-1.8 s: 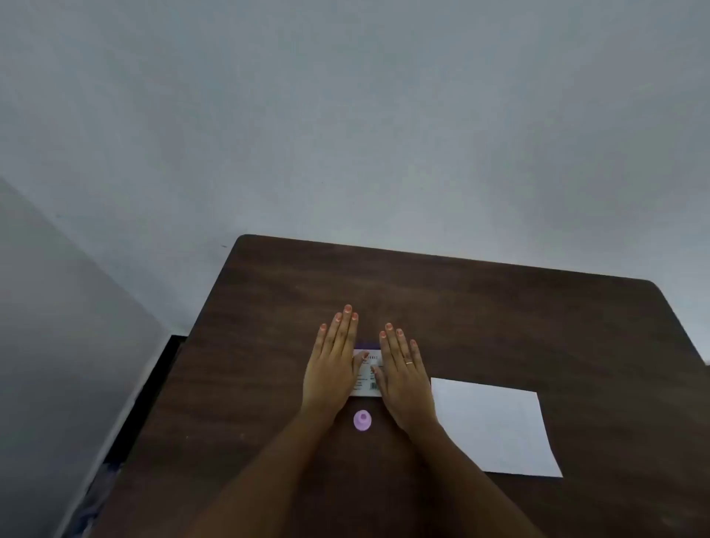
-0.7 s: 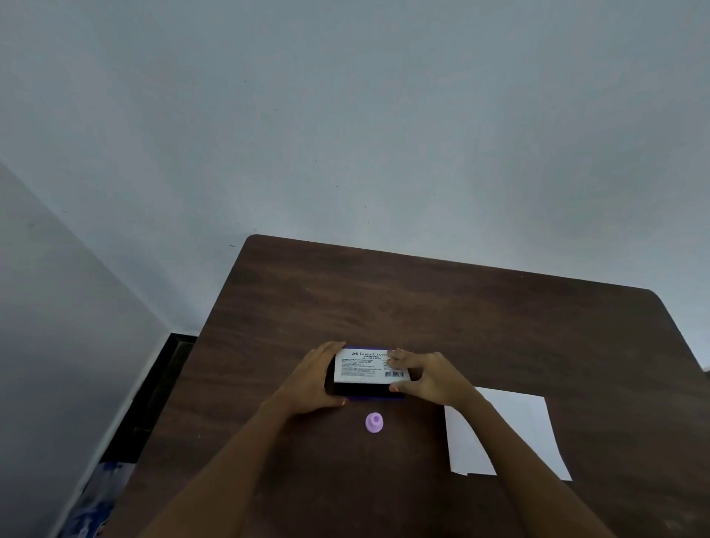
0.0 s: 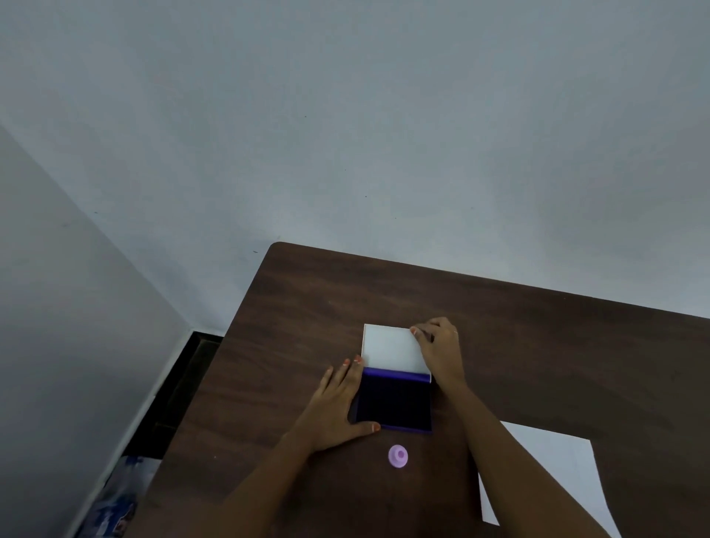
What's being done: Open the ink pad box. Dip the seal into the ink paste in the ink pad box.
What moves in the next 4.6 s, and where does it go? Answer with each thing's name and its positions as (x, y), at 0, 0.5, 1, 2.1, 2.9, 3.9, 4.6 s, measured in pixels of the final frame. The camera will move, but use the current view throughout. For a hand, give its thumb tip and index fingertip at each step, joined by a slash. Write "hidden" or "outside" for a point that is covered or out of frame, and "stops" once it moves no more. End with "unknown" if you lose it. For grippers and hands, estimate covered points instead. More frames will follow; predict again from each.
small pink seal stamp: (398, 456) (398, 456) (398, 456) (407, 449) (434, 424) (397, 393) (372, 390)
round seal cap with yellow smiley: hidden hidden hidden (395, 446) (395, 470) stops
left hand: (380, 422)/(360, 355) (380, 421)/(360, 355) (362, 411)/(350, 370) (404, 452)/(407, 439) (400, 459)/(401, 430) (371, 420)/(362, 371) (375, 418)/(361, 360)
right hand: (417, 330)/(416, 328) (421, 335)/(418, 334) (377, 444)/(384, 419) (407, 438)/(408, 433) (437, 424)/(434, 415) (404, 385)/(402, 379) (375, 378)/(371, 379)

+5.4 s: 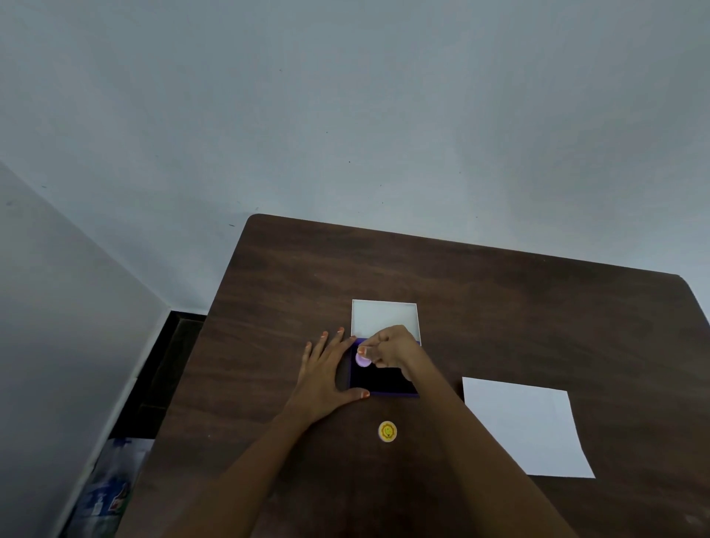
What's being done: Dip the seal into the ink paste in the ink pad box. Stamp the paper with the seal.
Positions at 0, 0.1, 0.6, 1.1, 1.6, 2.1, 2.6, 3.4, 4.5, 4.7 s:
small pink seal stamp: (364, 358) (363, 359) (362, 358) (365, 354) (446, 354) (594, 403) (612, 394) (558, 405) stops
left hand: (368, 388)/(352, 332) (367, 388)/(352, 332) (367, 388)/(351, 332) (367, 387)/(352, 332) (378, 388)/(361, 330) (518, 420)/(507, 409) (583, 460)/(546, 379) (585, 466)/(544, 386) (585, 465)/(543, 387) (584, 469)/(537, 396)
right hand: (359, 350)/(362, 350) (360, 350)/(362, 349) (360, 351)/(363, 348) (362, 348)/(362, 344) (452, 354)/(441, 350) (600, 406)/(590, 403) (619, 394)/(615, 385) (561, 396)/(556, 392) (555, 395)/(555, 398) (555, 394)/(554, 397)

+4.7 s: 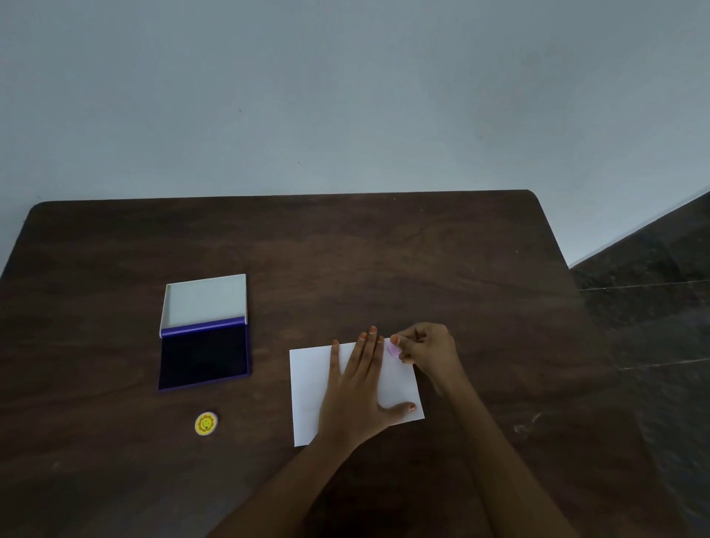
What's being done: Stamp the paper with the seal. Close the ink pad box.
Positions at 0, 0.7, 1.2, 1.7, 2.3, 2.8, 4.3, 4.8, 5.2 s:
small pink seal stamp: (395, 348) (415, 344) (460, 338) (463, 338) (472, 364) (351, 424) (181, 457) (199, 449) (201, 434)
round seal cap with yellow smiley: (206, 423) (206, 423) (206, 423) (206, 423) (206, 423) hidden (176, 449) (188, 448) (187, 437)
left hand: (418, 407)/(382, 343) (416, 401)/(382, 331) (416, 402)/(378, 329) (415, 399)/(380, 333) (407, 382)/(375, 324) (238, 421)/(213, 380) (168, 462)/(196, 435) (189, 451)/(196, 435) (173, 462)/(195, 430)
right hand: (394, 338)/(393, 341) (412, 341)/(413, 335) (470, 332)/(465, 329) (474, 329)/(471, 326) (485, 355)/(479, 354) (362, 412)/(349, 417) (183, 443)/(167, 459) (203, 445)/(185, 449) (194, 409)/(247, 394)

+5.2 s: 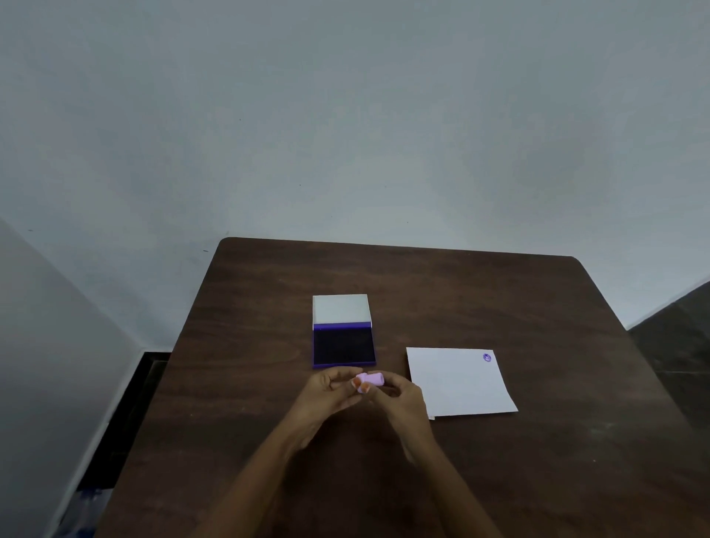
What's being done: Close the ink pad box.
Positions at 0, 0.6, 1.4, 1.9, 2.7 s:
small pink seal stamp: (372, 379) (356, 390) stops
left hand: (368, 384)/(370, 375) (309, 360)/(316, 353) (309, 321)/(305, 315) (310, 319)/(309, 306) (311, 362)/(314, 352)
right hand: (364, 364)/(387, 368) (352, 380)/(353, 390) (372, 311)/(372, 312) (374, 312)/(375, 300) (373, 358)/(370, 351)

